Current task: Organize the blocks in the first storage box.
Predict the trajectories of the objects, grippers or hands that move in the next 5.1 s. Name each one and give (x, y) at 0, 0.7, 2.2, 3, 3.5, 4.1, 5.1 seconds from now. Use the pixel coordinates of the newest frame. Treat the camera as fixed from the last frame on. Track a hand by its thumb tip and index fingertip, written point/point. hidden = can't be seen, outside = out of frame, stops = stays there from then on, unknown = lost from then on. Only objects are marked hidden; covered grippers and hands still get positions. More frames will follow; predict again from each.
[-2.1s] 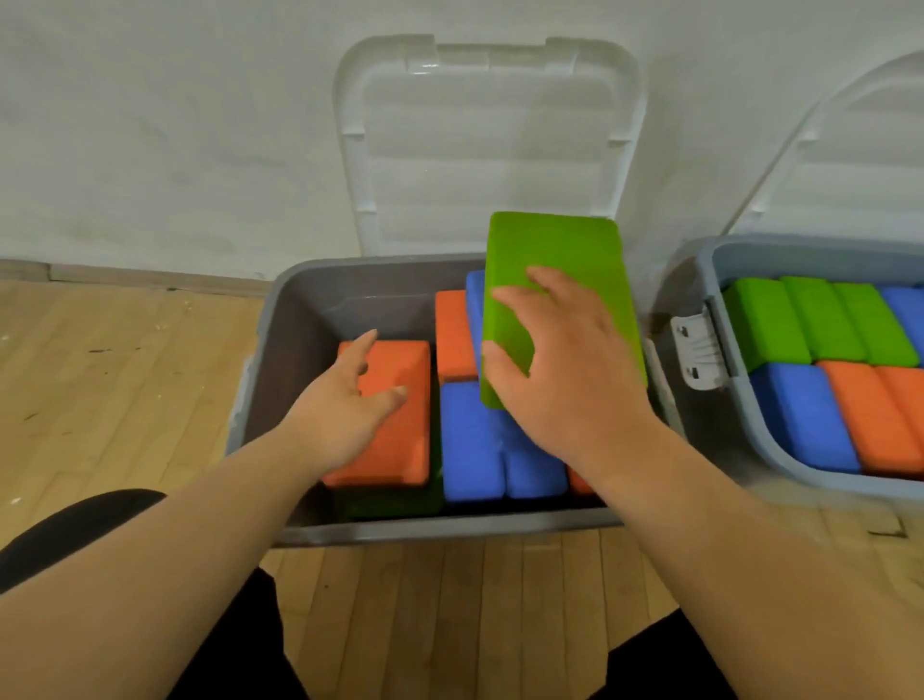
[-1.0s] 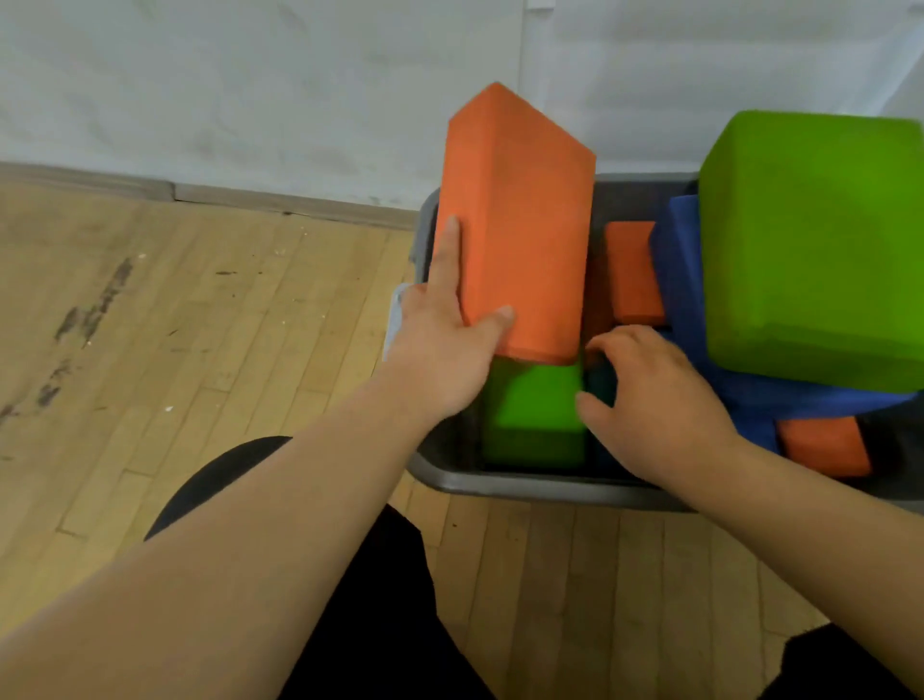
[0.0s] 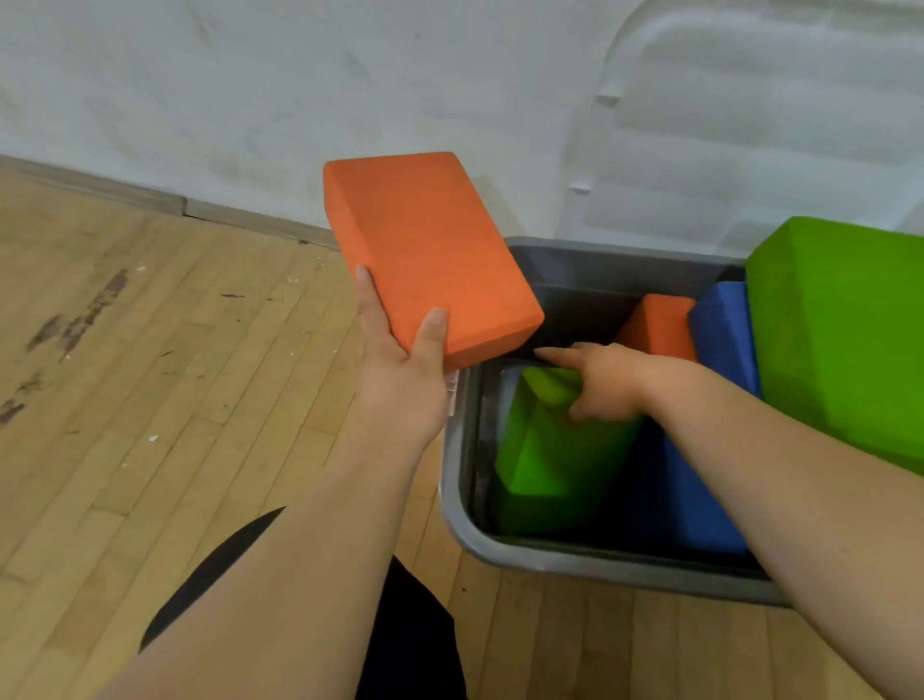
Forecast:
orange foam block: (429, 257) (439, 239) (587, 468) (671, 496) stops
green foam block: (560, 450) (590, 483) (659, 456) stops
green foam block: (845, 339) (845, 339) outside outside (864, 264) (874, 262) (737, 298)
left hand: (433, 305)/(353, 263) (453, 298)/(371, 251) (632, 437)/(562, 390) outside/(866, 271) (863, 254)/(762, 170) (878, 310)/(835, 114) (784, 290)/(766, 166)
right hand: (568, 414)/(538, 346) (573, 420)/(597, 384) (760, 394)/(794, 299) outside (803, 401)/(826, 346) (802, 396)/(829, 346) (777, 384)/(801, 341)

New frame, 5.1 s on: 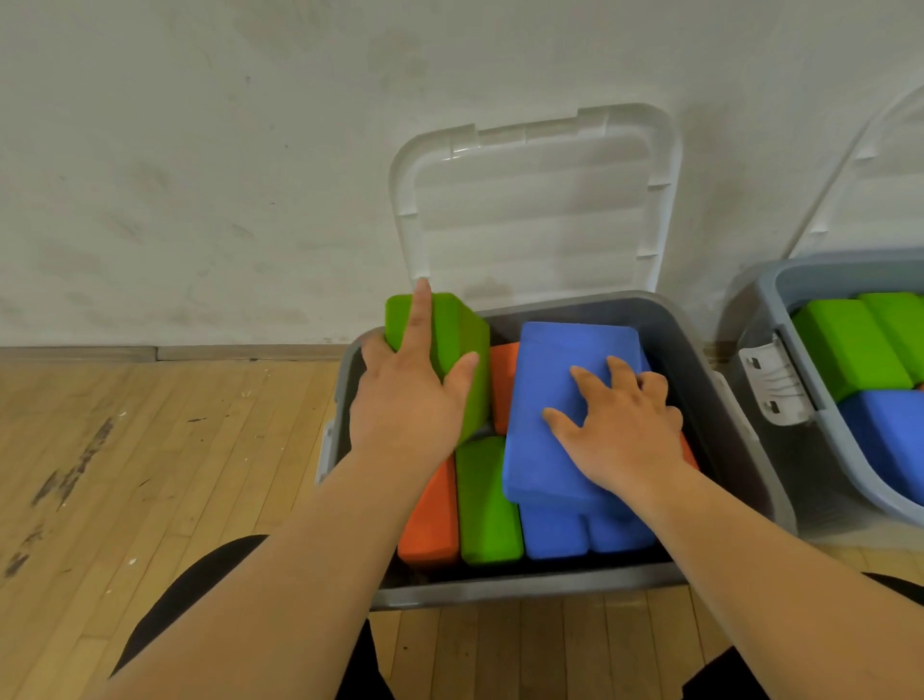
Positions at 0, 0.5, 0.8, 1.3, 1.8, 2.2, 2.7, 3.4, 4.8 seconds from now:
green foam block: (440, 361) (473, 350) (477, 340) (453, 358) (470, 377) stops
blue foam block: (573, 411) (573, 411) (573, 411) (573, 411) (573, 411) (571, 387) (572, 380) (351, 428) (366, 315)
left hand: (473, 347)/(419, 274) (512, 344)/(471, 290) (514, 344)/(481, 288) (479, 318)/(447, 283) (493, 359)/(478, 333) (493, 370)/(471, 342) (547, 460)/(508, 437) (350, 400)/(319, 355) (363, 329)/(365, 274)
right hand: (548, 407)/(578, 365) (525, 404)/(555, 352) (523, 404)/(552, 352) (518, 405)/(548, 353) (524, 405)/(548, 353) (529, 410)/(553, 357) (578, 399)/(618, 374) (341, 519)/(401, 442) (397, 378)/(406, 325)

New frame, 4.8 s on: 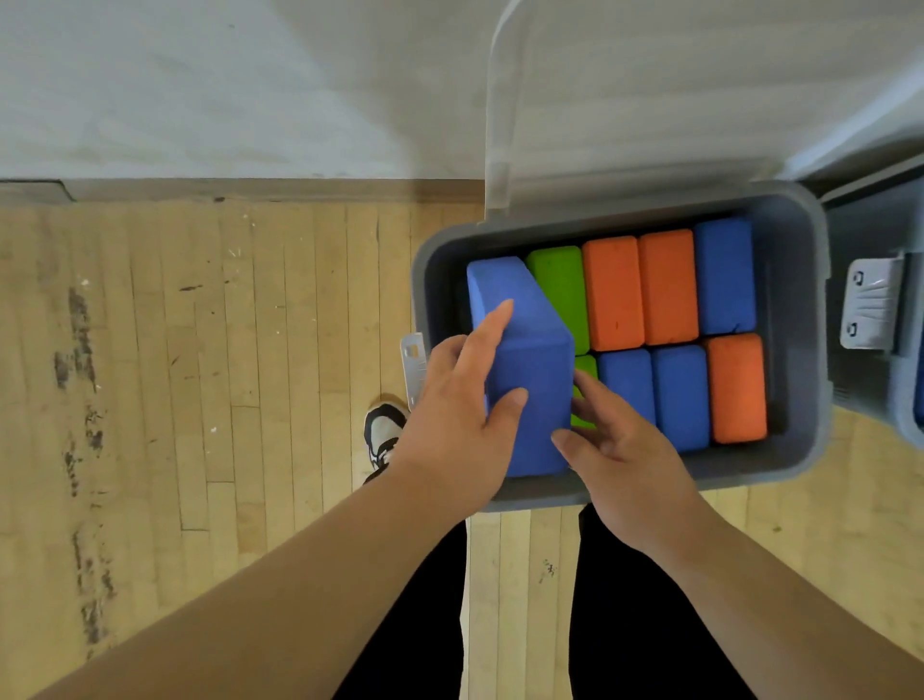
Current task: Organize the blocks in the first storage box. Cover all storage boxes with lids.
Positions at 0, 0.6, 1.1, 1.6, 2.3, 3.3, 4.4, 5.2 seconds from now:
blue foam block: (520, 364) (518, 307) (506, 297) (581, 299) (581, 299) hidden hidden hidden
white plastic box lid: (693, 87) (693, 87) (693, 87) (693, 87) (618, 190) (575, 399) (627, 329) (558, 307)
left hand: (521, 386)/(508, 301) (508, 357)/(490, 275) (489, 331)/(482, 267) (579, 207)/(544, 92) (597, 105)/(532, 141) (378, 391)/(323, 322) (452, 420)/(412, 347) (712, 397)/(756, 291)
right hand: (560, 430)/(562, 363) (554, 325)/(548, 270) (548, 373)/(564, 281) (635, 210)/(654, 143) (742, 221)/(702, 125) (454, 294)/(450, 256) (522, 441)/(533, 341) (760, 369)/(850, 332)

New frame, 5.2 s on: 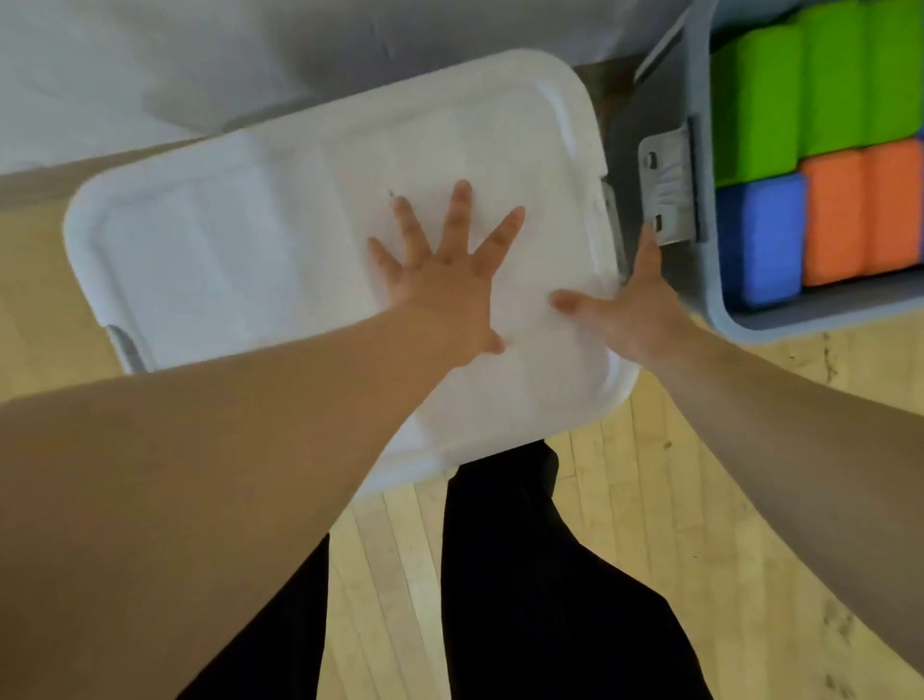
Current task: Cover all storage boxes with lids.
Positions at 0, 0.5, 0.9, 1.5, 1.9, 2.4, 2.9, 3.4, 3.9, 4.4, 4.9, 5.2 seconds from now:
white plastic box lid: (354, 267) (373, 265) (362, 273) (410, 358) stops
white plastic box lid: outside outside outside outside outside outside (820, 47) outside hidden hidden hidden outside
left hand: (504, 339)/(511, 201) (508, 341)/(522, 210) (506, 343)/(519, 214) (659, 300)/(654, 115) outside outside outside unknown
right hand: (551, 293)/(652, 227) (599, 312)/(633, 238) (603, 308)/(622, 240) (801, 200)/(893, 66) outside outside outside unknown

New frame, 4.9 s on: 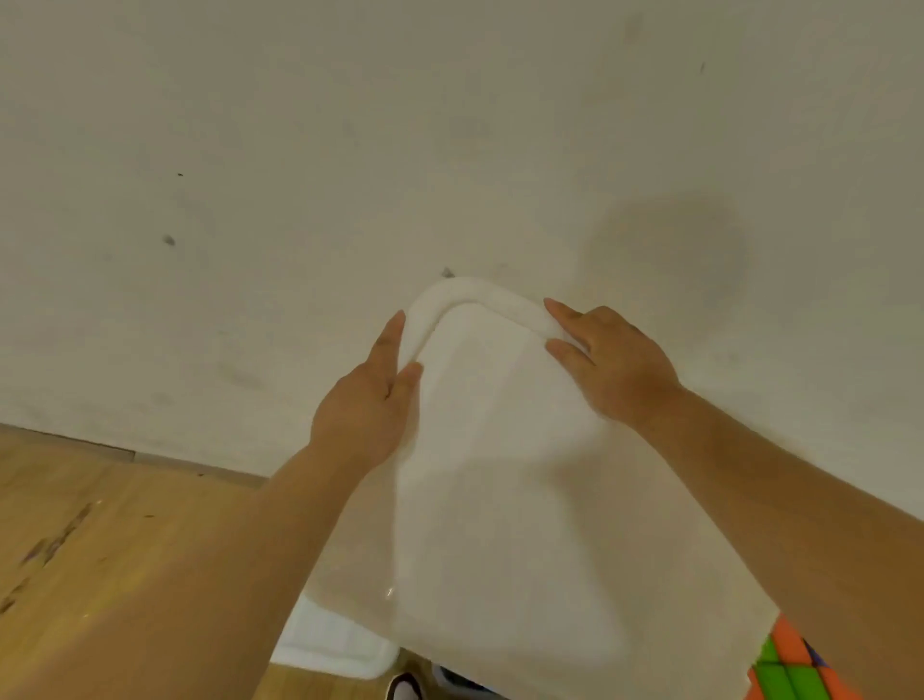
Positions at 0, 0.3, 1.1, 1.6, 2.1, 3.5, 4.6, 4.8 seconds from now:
white plastic box lid: (534, 520) (527, 597) (534, 619) (533, 601) (541, 601) (540, 595) (539, 630) (539, 630)
white plastic box lid: (711, 548) (711, 548) (711, 548) (711, 548) (711, 548) (711, 548) (711, 548) (759, 543)
left hand: (411, 356)/(394, 305) (435, 464)/(427, 435) (454, 586)/(444, 557) (446, 590)/(434, 555) (457, 611)/(427, 573) (596, 661)/(608, 597) (667, 600)/(658, 550) (705, 558)/(695, 508)
right hand: (555, 337)/(552, 294) (525, 456)/(525, 433) (510, 540)/(509, 519) (498, 644)/(509, 576) (508, 649)/(519, 583) (626, 661)/(661, 637) (717, 560)/(716, 537) (733, 547)/(729, 515)

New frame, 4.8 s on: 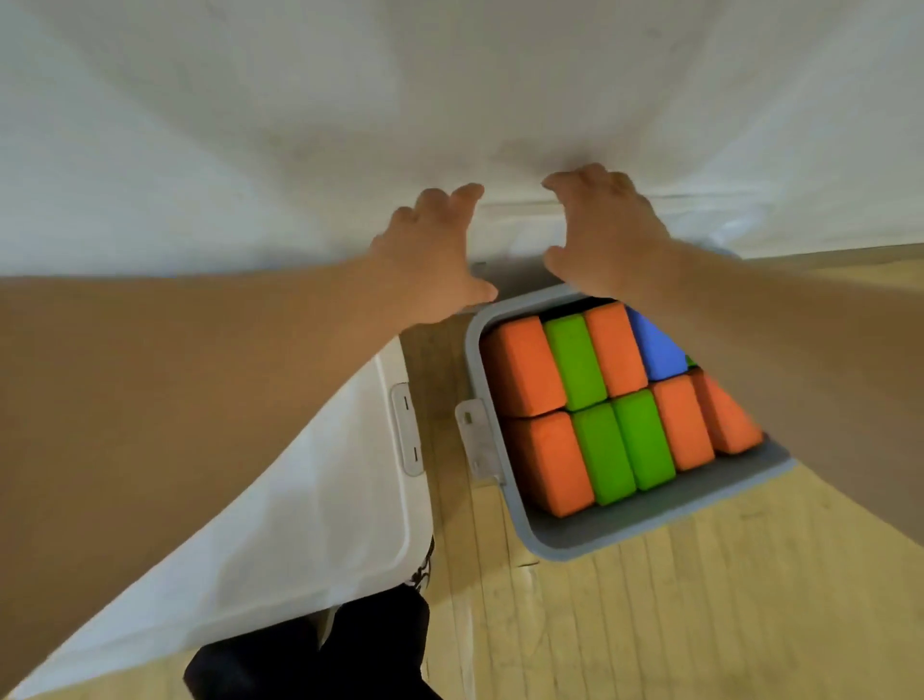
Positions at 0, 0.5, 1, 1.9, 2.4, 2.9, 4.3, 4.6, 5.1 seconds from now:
white plastic box lid: (606, 231) (601, 263) (643, 365) outside hidden outside (519, 444) (522, 456) (522, 451)
left hand: (494, 290)/(478, 179) (497, 323)/(478, 289) (445, 512)/(402, 456) unknown
right hand: (556, 247)/(555, 177) (542, 305)/(532, 269) (480, 581)/(485, 523) unknown

